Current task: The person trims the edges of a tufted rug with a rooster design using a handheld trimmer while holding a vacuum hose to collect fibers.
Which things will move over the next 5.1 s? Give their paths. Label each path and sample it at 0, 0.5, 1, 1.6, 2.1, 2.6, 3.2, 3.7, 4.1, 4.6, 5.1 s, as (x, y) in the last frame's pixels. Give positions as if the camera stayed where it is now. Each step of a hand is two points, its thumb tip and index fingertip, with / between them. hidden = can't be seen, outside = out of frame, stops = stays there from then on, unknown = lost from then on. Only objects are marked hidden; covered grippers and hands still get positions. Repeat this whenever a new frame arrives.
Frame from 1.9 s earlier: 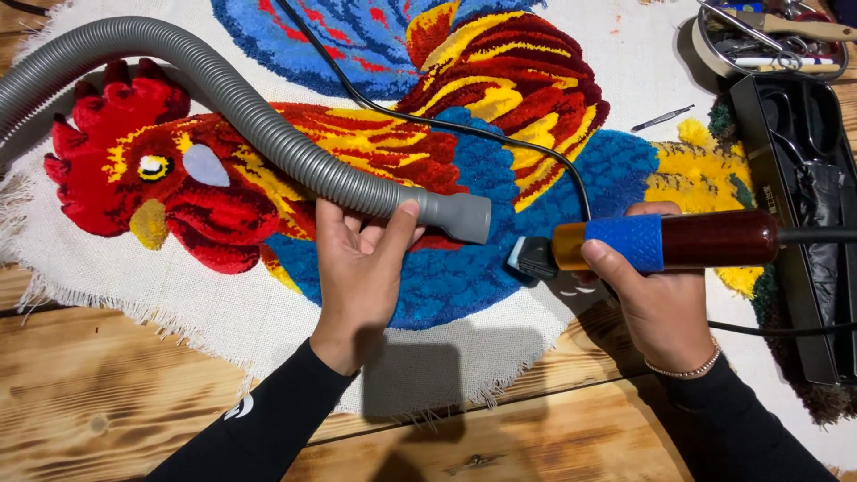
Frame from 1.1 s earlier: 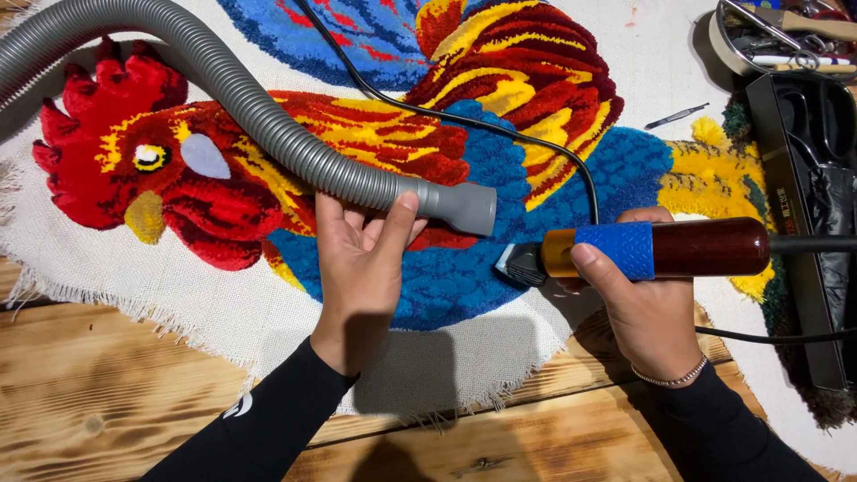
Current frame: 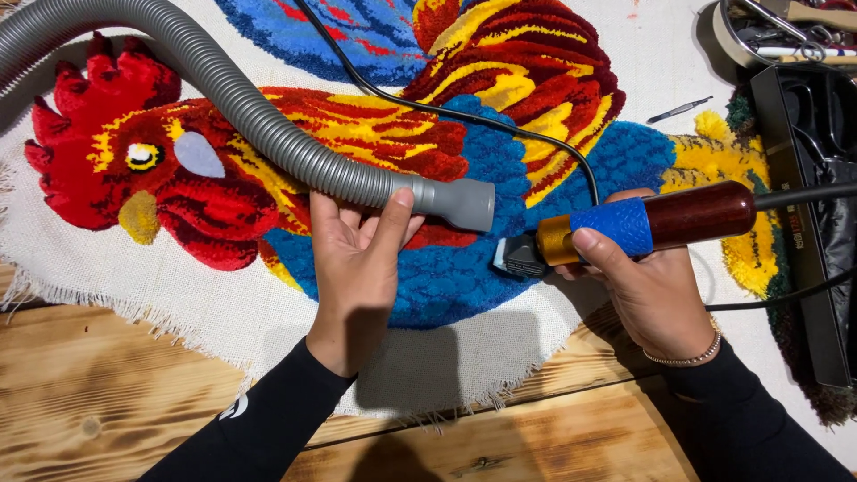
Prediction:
electric trimmer with blue grip: (629, 228) (629, 220) (624, 205) (622, 184) (608, 172) (603, 166) (596, 155) (651, 162) (651, 241) (635, 246) (623, 237)
gray ribbed vacuum hose: (225, 80) (225, 84) (219, 83) (217, 88) (218, 89) (218, 88) (218, 88) (212, 93) (209, 87) stops
left hand: (404, 196)/(366, 161) (402, 196)/(366, 159) (400, 196)/(362, 159) (399, 195)/(363, 161) (400, 197)/(364, 162) (401, 196)/(361, 156) (399, 197)/(362, 161) (403, 206)/(375, 185) (395, 197)/(364, 172) (392, 191)/(357, 159) (388, 190)/(357, 162)
right hand: (584, 235)/(602, 213) (584, 230)/(599, 214) (582, 216)/(594, 198) (580, 208)/(586, 190) (562, 204)/(568, 189) (560, 197)/(551, 166) (558, 186)/(551, 161) (609, 199)/(620, 173) (586, 258)/(631, 196) (578, 271)/(609, 209) (570, 262)/(599, 201)

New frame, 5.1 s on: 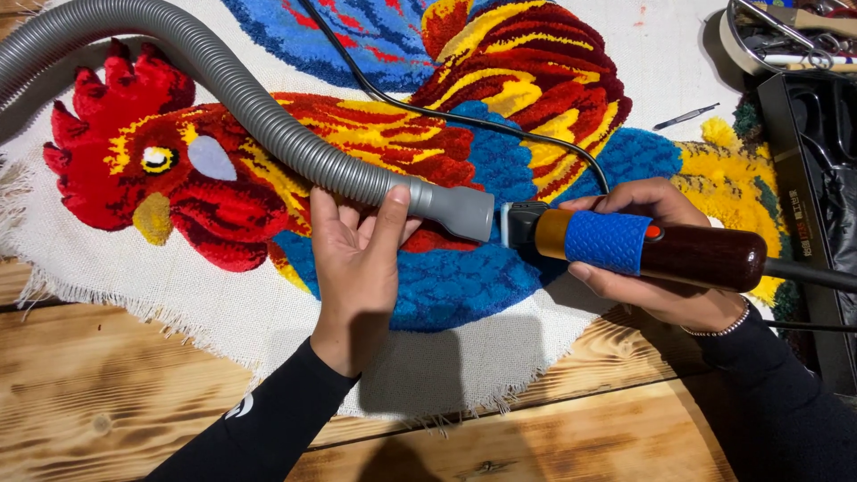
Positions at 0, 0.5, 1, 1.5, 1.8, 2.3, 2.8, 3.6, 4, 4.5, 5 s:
electric trimmer with blue grip: (629, 246) (631, 240) (631, 232) (626, 236) (621, 237) (634, 235) (633, 228) (622, 231) (626, 229) (666, 209) (694, 188)
gray ribbed vacuum hose: (230, 83) (226, 83) (227, 82) (228, 84) (228, 84) (229, 84) (227, 83) (212, 82) (212, 81) (233, 87) (229, 80)
left hand: (398, 193)/(368, 165) (387, 186)/(361, 163) (393, 189)/(366, 164) (391, 189)/(364, 165) (391, 188)/(364, 165) (397, 195)/(362, 159) (391, 195)/(358, 164) (381, 190)/(344, 159) (383, 189)/(345, 158) (425, 211)/(393, 177) (423, 202)/(384, 175)
right hand: (576, 269)/(606, 210) (579, 266)/(606, 204) (580, 257)/(609, 197) (574, 262)/(602, 202) (567, 262)/(598, 203) (584, 261)/(610, 203) (585, 256)/(610, 199) (571, 255)/(596, 198) (573, 254)/(602, 195) (607, 228)/(655, 178) (671, 200)/(676, 161)

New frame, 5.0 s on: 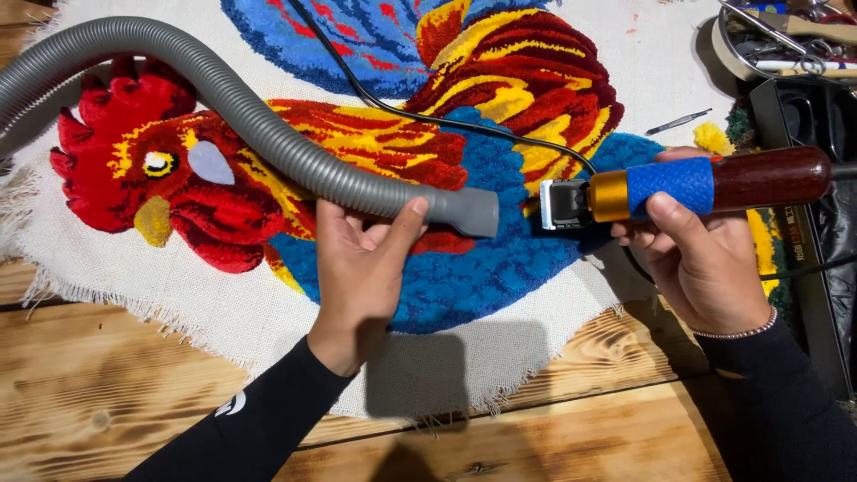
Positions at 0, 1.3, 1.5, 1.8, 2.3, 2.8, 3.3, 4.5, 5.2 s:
electric trimmer with blue grip: (683, 187) (662, 205) (663, 207) (686, 209) (714, 205) (704, 194) (679, 186) (723, 162) outside
gray ribbed vacuum hose: (230, 94) (164, 102) (144, 107) (123, 97) outside outside (43, 35) outside (78, 33)
left hand: (416, 205)/(379, 181) (379, 235)/(348, 202) (394, 242)/(362, 205) (357, 226)/(318, 191) (99, 175)/(137, 162) (277, 226)/(263, 200) (328, 211)/(303, 182) (350, 162)/(321, 140) (369, 178)/(341, 158)
right hand: (661, 199)/(665, 161) (623, 216)/(623, 200) (619, 223)/(623, 211) (641, 216)/(641, 205) (686, 195)/(684, 216) (683, 179)/(673, 209) (668, 171)/(653, 198) (703, 149)/(684, 166) (808, 94)/(841, 87)

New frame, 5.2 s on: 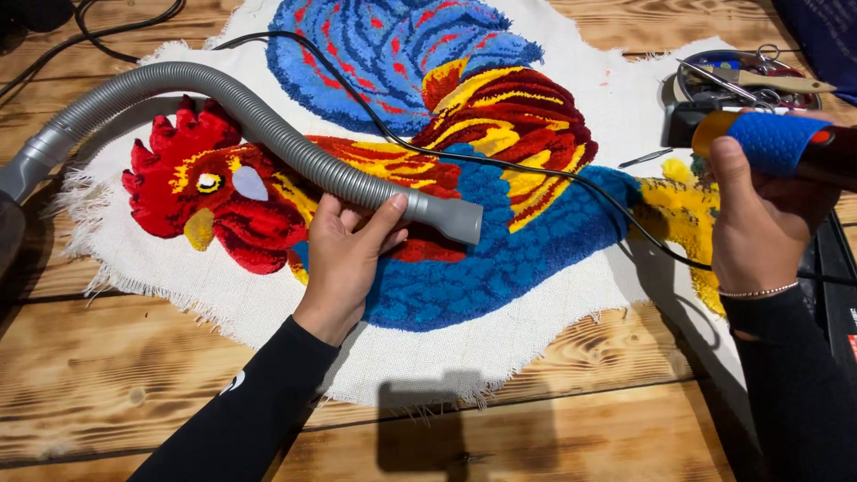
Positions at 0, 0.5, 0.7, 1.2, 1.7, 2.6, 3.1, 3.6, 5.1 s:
electric trimmer with blue grip: (777, 143) (697, 167) (663, 182) (619, 215) (589, 233) (553, 231) stops
gray ribbed vacuum hose: (241, 104) (253, 101) (254, 100) (248, 94) (237, 107) (225, 157) (192, 167) (143, 126) (172, 108)
red handheld vacuum cleaner: (7, 234) (7, 234) (7, 234) (7, 234) (7, 234) outside outside outside outside
left hand: (396, 202)/(378, 189) (405, 209)/(388, 194) (403, 208)/(390, 198) (385, 215)/(359, 182) (388, 227)/(381, 204) outside outside outside (555, 357)/(554, 358)
right hand: (715, 151)/(741, 147) (669, 173)/(660, 174) (648, 184)/(641, 190) (620, 179)/(598, 191) (582, 190)/(566, 208) (398, 279)/(411, 218) (315, 277)/(324, 231) (308, 247)/(305, 201) (802, 246)/(783, 236)

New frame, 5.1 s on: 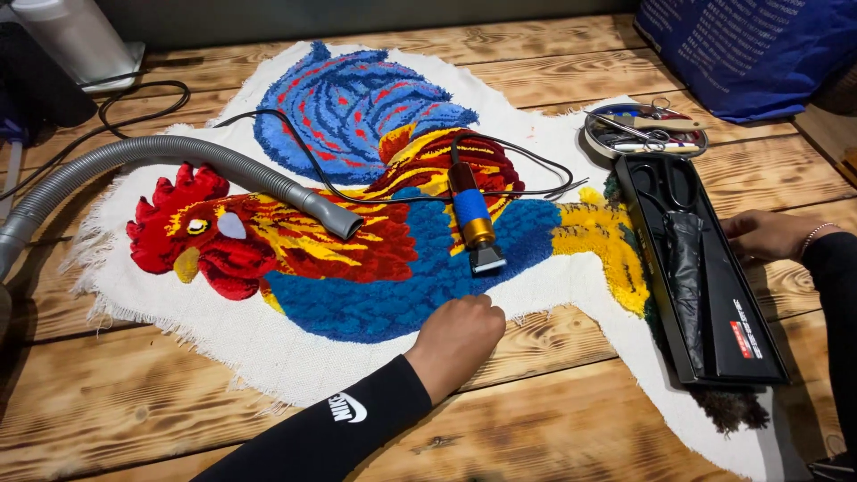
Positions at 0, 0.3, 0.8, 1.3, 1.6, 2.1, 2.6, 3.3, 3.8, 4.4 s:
tufted rooster rug: (408, 221) (392, 235) (401, 224) (407, 229) (394, 224) (387, 227) (358, 222) (351, 221) (355, 211) (342, 212)
left hand: (481, 330)/(480, 331) (448, 353)/(451, 350) (132, 275)/(114, 264) (132, 270)/(126, 276) (113, 268)/(104, 269) (185, 224)/(168, 226) (497, 335)/(502, 332) (497, 348)/(495, 336) (531, 293)/(515, 239) (550, 284)/(542, 238)
right hand: (721, 247)/(709, 241) (709, 259)/(709, 252) (508, 100)/(517, 91) (460, 98)/(467, 95) (456, 90)/(466, 89) (486, 120)/(500, 117) (544, 155)/(549, 150) (548, 158)/(555, 166) (559, 129)/(569, 133) (521, 126)/(522, 114)

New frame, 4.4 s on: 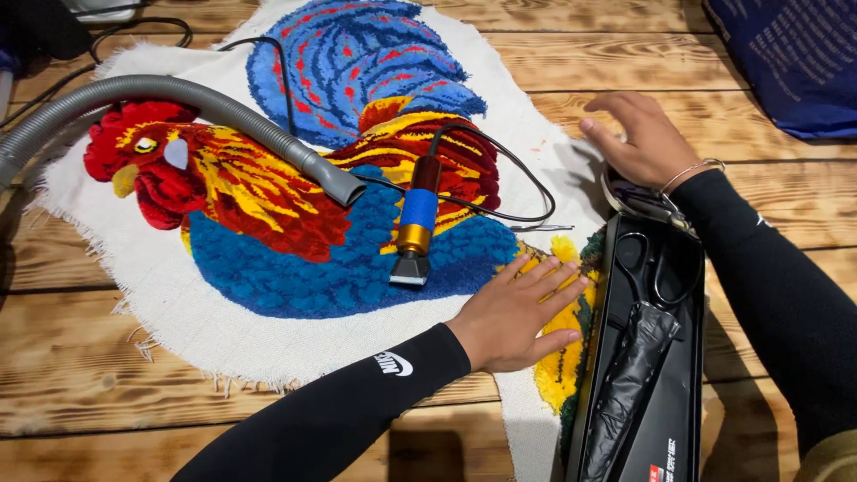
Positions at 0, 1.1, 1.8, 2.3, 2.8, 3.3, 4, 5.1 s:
electric trimmer with blue grip: (419, 216) (433, 212) (461, 223) (461, 223) (461, 223) (461, 223) (461, 223) (490, 188)
gray ribbed vacuum hose: (185, 91) (185, 91) (181, 103) (187, 114) (185, 92) (148, 90) (129, 104) (148, 87)
tufted rooster rug: (359, 190) (384, 211) stops
left hand: (573, 333)/(579, 274) (369, 232)/(361, 205) outside outside outside outside (83, 281)/(51, 251) (281, 232)/(290, 233)
right hand: (585, 127)/(592, 110) (416, 210)/(456, 239) (344, 185)/(370, 154) (351, 196)/(364, 168) (299, 211)/(322, 190) (278, 206)/(295, 192) (250, 232)/(270, 237) (454, 194)/(463, 219)

